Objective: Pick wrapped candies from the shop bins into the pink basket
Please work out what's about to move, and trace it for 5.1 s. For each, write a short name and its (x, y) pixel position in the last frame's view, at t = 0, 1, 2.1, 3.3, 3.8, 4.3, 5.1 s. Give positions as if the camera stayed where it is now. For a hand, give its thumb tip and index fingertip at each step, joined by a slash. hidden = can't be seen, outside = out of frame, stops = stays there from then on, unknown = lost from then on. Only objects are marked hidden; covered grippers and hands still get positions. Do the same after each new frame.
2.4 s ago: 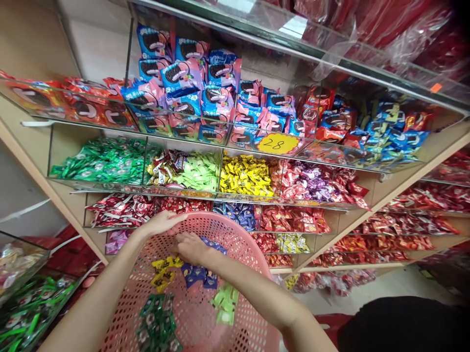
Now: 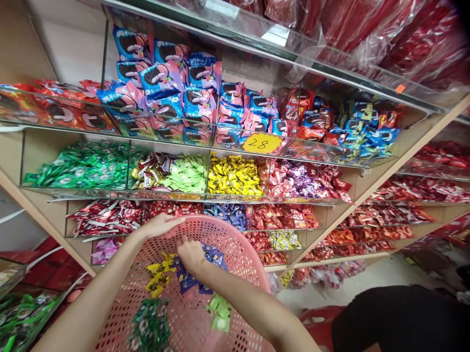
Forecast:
pink plastic basket: (185, 293) (186, 297) (181, 285) (180, 288) (181, 297) (177, 299) (178, 293)
blue wrapped candy: hidden hidden hidden (237, 215) (196, 246) (193, 240) hidden
left hand: (184, 220)/(174, 232) (185, 223)/(174, 231) (177, 221)/(164, 232) (177, 220)/(168, 231) (179, 221)/(168, 232) (176, 223)/(166, 234) (180, 223)/(169, 234)

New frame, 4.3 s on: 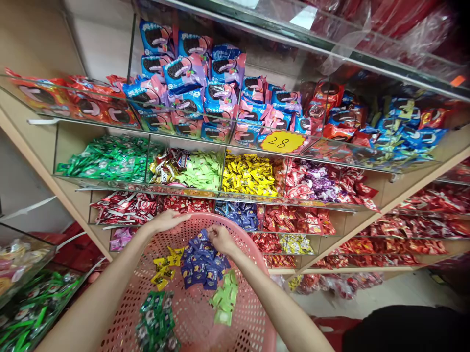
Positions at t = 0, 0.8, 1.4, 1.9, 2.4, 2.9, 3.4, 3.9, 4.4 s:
blue wrapped candy: hidden hidden hidden hidden (245, 212) (247, 220) (228, 256) (209, 251) (195, 261)
right hand: (210, 236)/(205, 239) (212, 227)/(211, 230) (240, 214)/(236, 211) (235, 225)/(234, 225) (248, 212)/(248, 215) (252, 222)/(253, 225) (238, 265)/(233, 264) (214, 263)/(216, 265) (201, 272)/(203, 271)

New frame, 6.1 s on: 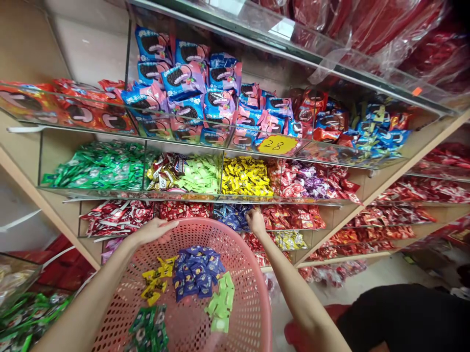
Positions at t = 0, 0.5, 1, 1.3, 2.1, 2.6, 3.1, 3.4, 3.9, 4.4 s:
pink plastic basket: (181, 296) (181, 290) (183, 293) (189, 295) (194, 301) (195, 303) (196, 300) stops
blue wrapped candy: hidden hidden (253, 218) (254, 230) (229, 243) (220, 256) (219, 259) (218, 258) (218, 259) hidden
left hand: (178, 225)/(165, 236) (174, 224)/(160, 234) (174, 224)/(164, 234) (181, 223)/(171, 234) (184, 225)/(175, 236) (183, 225)/(175, 237) (184, 225)/(175, 236) (187, 225)/(179, 236) stops

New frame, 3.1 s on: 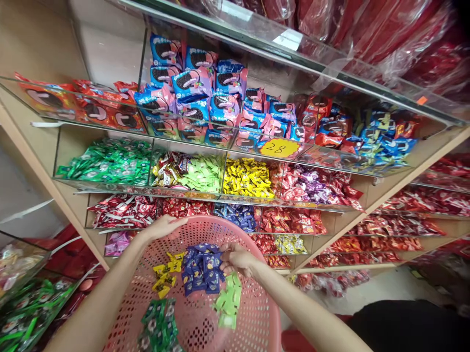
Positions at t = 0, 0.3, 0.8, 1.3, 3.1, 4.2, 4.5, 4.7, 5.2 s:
pink plastic basket: (194, 294) (193, 293) (193, 294) (194, 292) (187, 281) (199, 285) (201, 285) (202, 285) (197, 287)
blue wrapped candy: hidden hidden hidden hidden hidden (251, 225) (251, 219) (231, 219) (219, 234)
left hand: (185, 221)/(176, 232) (189, 222)/(180, 232) (189, 222)/(180, 232) (189, 221)/(181, 232) (178, 223)/(167, 234) (192, 221)/(183, 230) (195, 222)/(185, 230) (196, 221)/(184, 229) (190, 221)/(180, 233)

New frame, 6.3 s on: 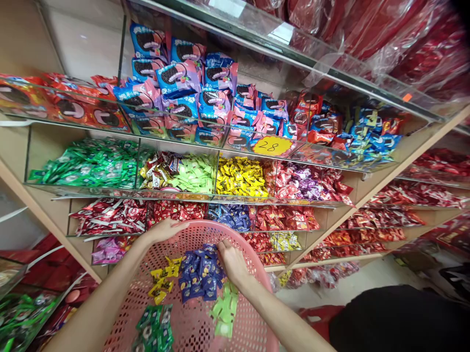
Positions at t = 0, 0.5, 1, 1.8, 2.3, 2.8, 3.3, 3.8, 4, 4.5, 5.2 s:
pink plastic basket: (191, 297) (188, 292) (186, 291) (184, 288) (186, 288) (187, 294) (190, 295) (193, 293) (192, 295) (193, 294) (193, 289)
blue wrapped candy: hidden hidden hidden (244, 219) (246, 221) (223, 238) (222, 242) (234, 233) (232, 232) (217, 246) (213, 243)
left hand: (188, 227)/(178, 236) (183, 224)/(174, 233) (177, 225)/(167, 236) (174, 223)/(166, 233) (177, 224)/(168, 233) (179, 225)/(168, 235) (183, 225)/(180, 233) (188, 223)/(178, 234) stops
right hand: (224, 251)/(219, 252) (247, 216)/(245, 216) (246, 220)/(243, 219) (246, 216)/(247, 217) (254, 221)/(254, 227) (235, 237)/(230, 235) (232, 243)/(233, 228) (239, 242)/(241, 240) (237, 242)/(239, 240) (220, 247)/(227, 251) (222, 239)/(225, 243)

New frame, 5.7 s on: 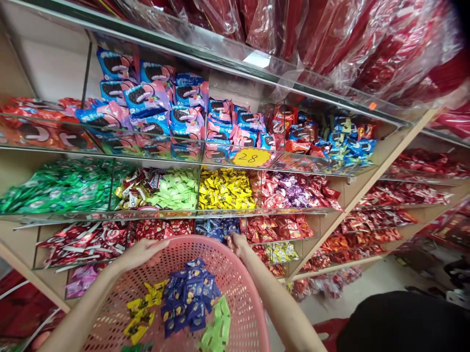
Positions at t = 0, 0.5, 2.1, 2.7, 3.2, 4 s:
pink plastic basket: (175, 313) (172, 311) (169, 337) (165, 338) (178, 329) (216, 306)
blue wrapped candy: hidden hidden (211, 272) (194, 268) hidden hidden
left hand: (167, 245)/(156, 257) (162, 245)/(156, 256) (163, 250)/(153, 262) (160, 250)/(147, 264) (180, 254)/(167, 267) (224, 254)/(208, 258)
right hand: (231, 231)/(231, 233) (232, 227)/(230, 228) (213, 268)/(208, 272) (198, 267)/(195, 270) (224, 262)/(225, 249) (269, 278)/(265, 269)

